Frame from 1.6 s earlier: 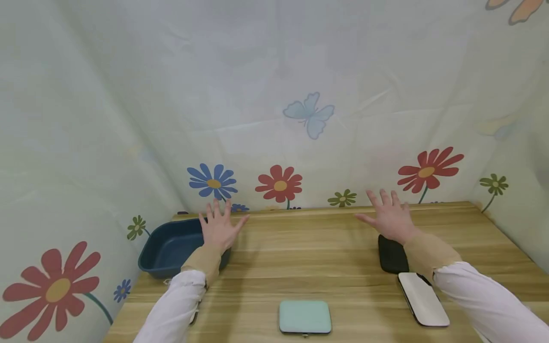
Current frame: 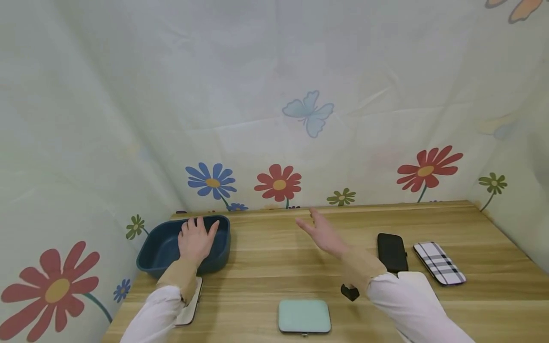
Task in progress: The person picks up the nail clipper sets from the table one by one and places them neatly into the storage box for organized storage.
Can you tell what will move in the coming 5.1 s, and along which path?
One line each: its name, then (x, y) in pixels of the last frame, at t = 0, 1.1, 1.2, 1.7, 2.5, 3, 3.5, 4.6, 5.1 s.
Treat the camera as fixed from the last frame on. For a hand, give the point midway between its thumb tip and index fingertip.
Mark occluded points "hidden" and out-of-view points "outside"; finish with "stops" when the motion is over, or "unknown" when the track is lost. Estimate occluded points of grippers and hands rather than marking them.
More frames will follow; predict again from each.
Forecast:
left hand: (216, 220) (192, 225) (190, 226) (185, 226) (176, 235) (169, 239) stops
right hand: (306, 211) (282, 224) (279, 225) (272, 228) (253, 240) (250, 241) (243, 243) (229, 245) (232, 246)

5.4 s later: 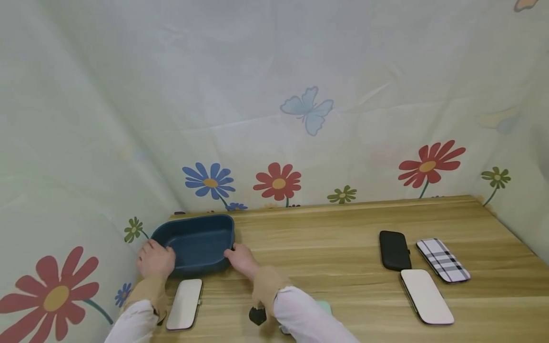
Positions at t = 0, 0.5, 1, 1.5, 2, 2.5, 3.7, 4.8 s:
dark blue storage box: (192, 245) (198, 244) (202, 242) (208, 241) (213, 239) (221, 237) (235, 236) (249, 234)
left hand: (166, 243) (172, 241) (177, 239) (183, 237) (189, 235) (195, 233) (210, 232) (224, 229)
right hand: (234, 248) (242, 249) (246, 247) (252, 247) (257, 245) (264, 242) (278, 242) (290, 242)

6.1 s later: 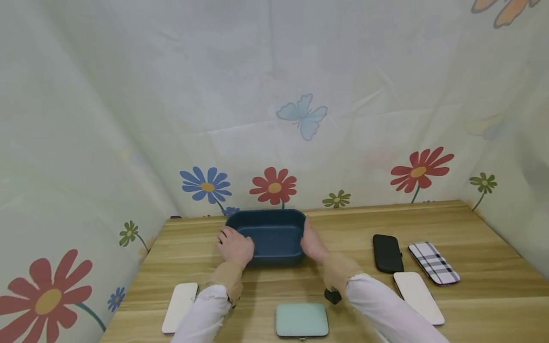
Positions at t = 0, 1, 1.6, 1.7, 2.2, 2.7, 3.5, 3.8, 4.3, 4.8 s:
dark blue storage box: (266, 237) (280, 236) (291, 237) (292, 237) (297, 237) (301, 237) (304, 238) (306, 240) stops
left hand: (241, 229) (253, 228) (259, 230) (259, 230) (262, 229) (266, 230) (269, 232) stops
right hand: (311, 225) (325, 225) (335, 224) (336, 224) (341, 224) (345, 223) (348, 225) (349, 225) stops

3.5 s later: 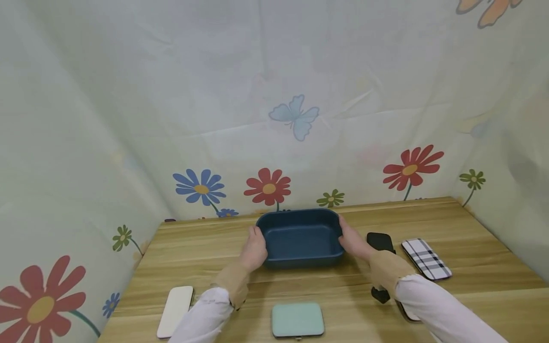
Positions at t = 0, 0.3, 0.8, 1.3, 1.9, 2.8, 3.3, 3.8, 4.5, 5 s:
dark blue storage box: (299, 238) (301, 240) (302, 241) (303, 243) (304, 247) (305, 250) (306, 252) (307, 254) stops
left hand: (264, 233) (264, 234) (265, 234) (265, 236) (266, 241) (267, 241) (267, 243) (267, 246) stops
right hand: (343, 224) (343, 224) (345, 226) (346, 227) (346, 230) (347, 232) (348, 233) (348, 236) stops

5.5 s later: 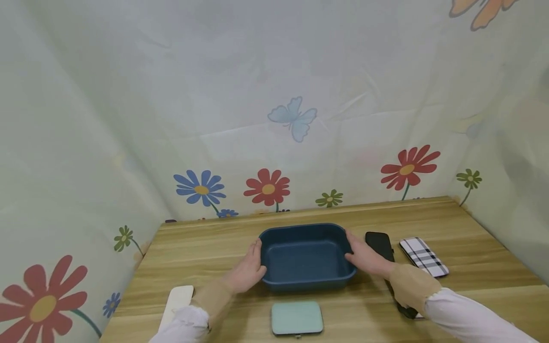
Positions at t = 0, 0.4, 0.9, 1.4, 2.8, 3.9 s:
left hand: (267, 249) (267, 249) (268, 249) (267, 249) (248, 242) (218, 258)

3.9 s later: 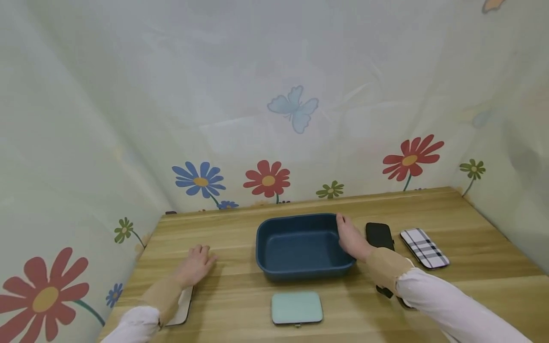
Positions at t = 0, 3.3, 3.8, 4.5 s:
left hand: (219, 251) (196, 271) stops

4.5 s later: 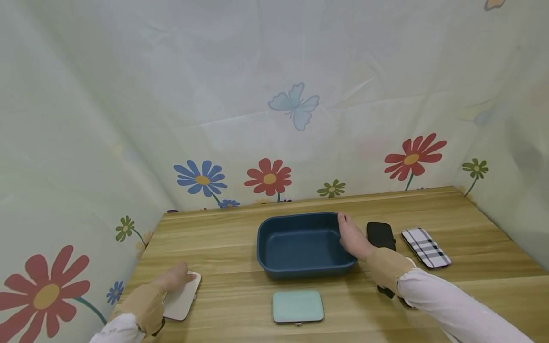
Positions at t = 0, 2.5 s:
white nail clipper case: (182, 296) (185, 286)

